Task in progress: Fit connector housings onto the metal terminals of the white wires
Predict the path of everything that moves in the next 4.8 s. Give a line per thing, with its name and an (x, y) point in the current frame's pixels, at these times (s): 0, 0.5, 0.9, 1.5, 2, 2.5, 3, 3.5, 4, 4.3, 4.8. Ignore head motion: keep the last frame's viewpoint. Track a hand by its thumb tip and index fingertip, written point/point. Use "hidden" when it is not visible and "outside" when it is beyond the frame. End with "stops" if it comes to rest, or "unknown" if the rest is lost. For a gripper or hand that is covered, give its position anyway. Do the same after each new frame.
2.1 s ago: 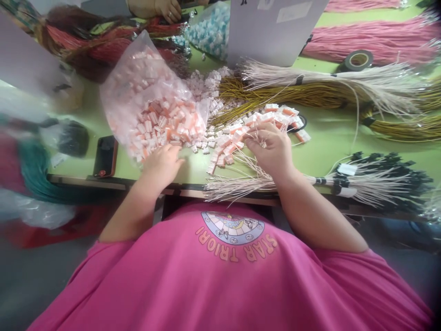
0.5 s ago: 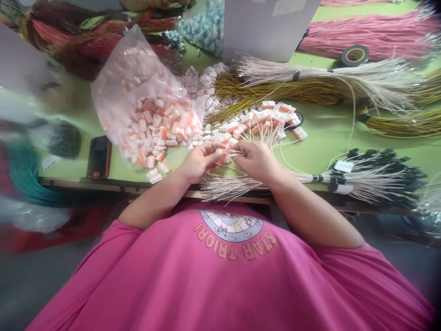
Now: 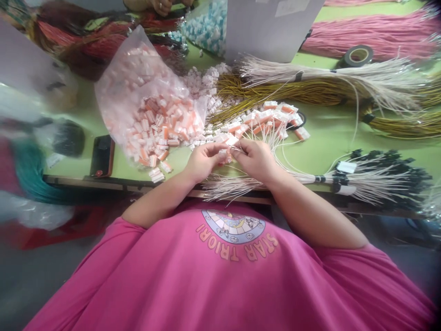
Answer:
white and orange connector housing: (225, 154) (230, 144) hidden hidden hidden hidden hidden hidden hidden hidden hidden
white and orange connector housing: (156, 175) (156, 175) (156, 175) (156, 175) (156, 175) (156, 175) (156, 175) (156, 177) (197, 148) (224, 154) (227, 156)
left hand: (233, 155)/(231, 152) (212, 159)/(212, 149) (175, 168)/(175, 165) (230, 157)/(227, 148) (235, 161)/(231, 151) (235, 161)/(233, 152) (233, 161)/(232, 152) (160, 182)/(157, 175) (197, 157)/(203, 149) (227, 154)/(228, 146) (232, 158)/(231, 151)
right hand: (234, 154)/(235, 159) (237, 148)/(242, 157) (238, 146)/(238, 149) (237, 153)/(237, 158) (233, 155)/(232, 158) (234, 157)/(233, 159) (234, 156)/(233, 159) (245, 142)/(241, 144) (238, 154)/(239, 158) (236, 153)/(240, 160) (238, 157)/(236, 160)

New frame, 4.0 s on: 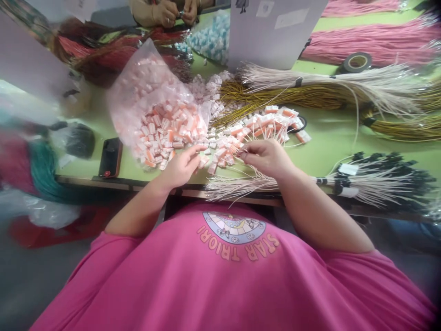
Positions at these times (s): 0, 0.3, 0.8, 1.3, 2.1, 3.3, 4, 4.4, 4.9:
white and orange connector housing: (201, 149) (227, 155) (229, 157) (229, 159) hidden hidden hidden hidden hidden
white and orange connector housing: hidden hidden hidden hidden hidden (208, 155) (225, 158) (226, 158) (229, 160)
left hand: (201, 158)/(206, 151) (229, 155)/(231, 148) (235, 159)/(234, 152) (237, 161)/(237, 156) (198, 155)/(200, 145) (211, 160)/(214, 148) (227, 158)/(229, 153) (228, 161)/(229, 153) (234, 164)/(235, 157)
right hand: (240, 155)/(241, 160) (238, 154)/(242, 161) (240, 158)/(239, 161) (238, 157)/(243, 164) (248, 141)/(245, 146) (237, 159)/(232, 161) (239, 159)/(238, 164) (239, 160)/(237, 164) (235, 161)/(233, 164)

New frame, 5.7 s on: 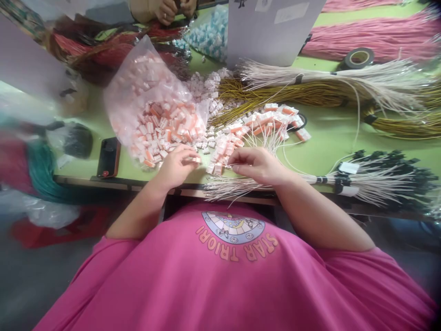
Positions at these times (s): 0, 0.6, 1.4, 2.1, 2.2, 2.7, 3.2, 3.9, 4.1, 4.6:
white and orange connector housing: (196, 160) (222, 156) (223, 157) (227, 158) (227, 158) (228, 159) hidden hidden hidden hidden
white and orange connector housing: hidden hidden hidden hidden hidden hidden (198, 146) (207, 155) (219, 155) (220, 160)
left hand: (198, 161)/(199, 159) (228, 161)/(226, 153) (231, 161)/(227, 154) (229, 162)/(227, 154) (230, 162)/(228, 154) (231, 165)/(230, 158) (199, 153)/(203, 144) (207, 157)/(203, 154) (221, 157)/(222, 147) (224, 163)/(222, 157)
right hand: (232, 169)/(229, 168) (232, 159)/(234, 165) (232, 158)/(230, 162) (231, 157)/(234, 165) (231, 157)/(237, 165) (231, 160)/(238, 166) (243, 144)/(247, 155) (231, 160)/(227, 165) (229, 161)/(231, 168) (230, 161)/(234, 168)

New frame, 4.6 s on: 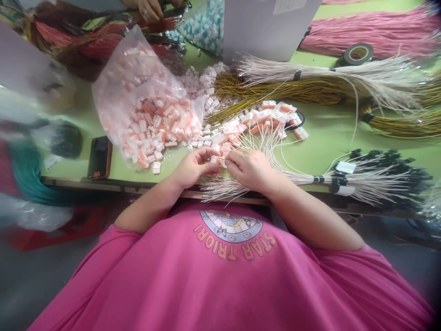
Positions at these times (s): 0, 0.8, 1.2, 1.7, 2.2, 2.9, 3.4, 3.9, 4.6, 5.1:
bundle of white wires with metal terminals: (300, 178) (301, 179) (285, 177) (299, 182) (299, 181) (303, 182) stops
white and orange connector housing: hidden hidden hidden hidden hidden (202, 160) (214, 158) (217, 159) stops
left hand: (221, 164)/(218, 157) (224, 169)/(225, 160) (166, 137)/(151, 117) (182, 145)/(173, 127) (190, 158)/(187, 152) (204, 162)/(205, 155) (220, 161)/(217, 156) (219, 163)/(219, 155) (217, 162)/(219, 154) (222, 162)/(221, 156)
right hand: (227, 161)/(231, 168) (224, 162)/(227, 169) (275, 125)/(273, 136) (228, 184)/(228, 187) (228, 179)/(226, 180) (225, 171)/(230, 176) (230, 164)/(230, 164) (229, 164)/(230, 167) (228, 162)/(231, 169) (227, 159)/(234, 167)

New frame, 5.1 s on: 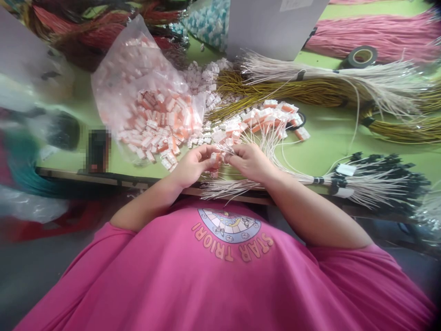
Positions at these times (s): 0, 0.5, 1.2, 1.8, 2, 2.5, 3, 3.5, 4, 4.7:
white and orange connector housing: hidden hidden hidden (172, 141) (197, 153) (218, 155) (220, 156) (224, 157) hidden hidden
white and orange connector housing: hidden hidden hidden hidden hidden hidden hidden hidden (174, 144) (208, 151)
left hand: (221, 159)/(220, 154) (222, 162)/(223, 155) (220, 156)/(222, 148) (179, 142)/(178, 134) (202, 148)/(198, 144) (217, 157)/(219, 150) (218, 157)/(221, 151) (227, 157)/(227, 156) (177, 144)/(180, 141) (207, 150)/(212, 145)
right hand: (226, 157)/(232, 165) (224, 158)/(224, 168) (229, 151)/(234, 160) (231, 154)/(235, 157) (230, 156)/(233, 160) (227, 155)/(231, 164) (226, 157)/(228, 163) (227, 157)/(226, 163) (234, 144)/(238, 152) (230, 155)/(235, 159)

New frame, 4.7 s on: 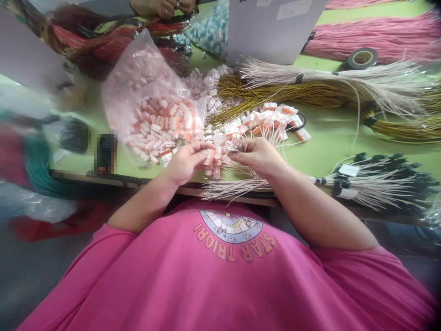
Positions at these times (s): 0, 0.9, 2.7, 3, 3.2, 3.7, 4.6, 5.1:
bundle of white wires with metal terminals: (306, 180) (305, 179) (247, 148) (249, 150) (250, 152) (263, 162) (294, 187) (306, 185)
white and orange connector housing: (209, 153) (221, 158) hidden (225, 154) (224, 158) (217, 160) hidden hidden
white and orange connector housing: hidden hidden hidden hidden hidden hidden (172, 119) (213, 157)
left hand: (208, 152)/(213, 147) (228, 160)/(229, 156) unknown

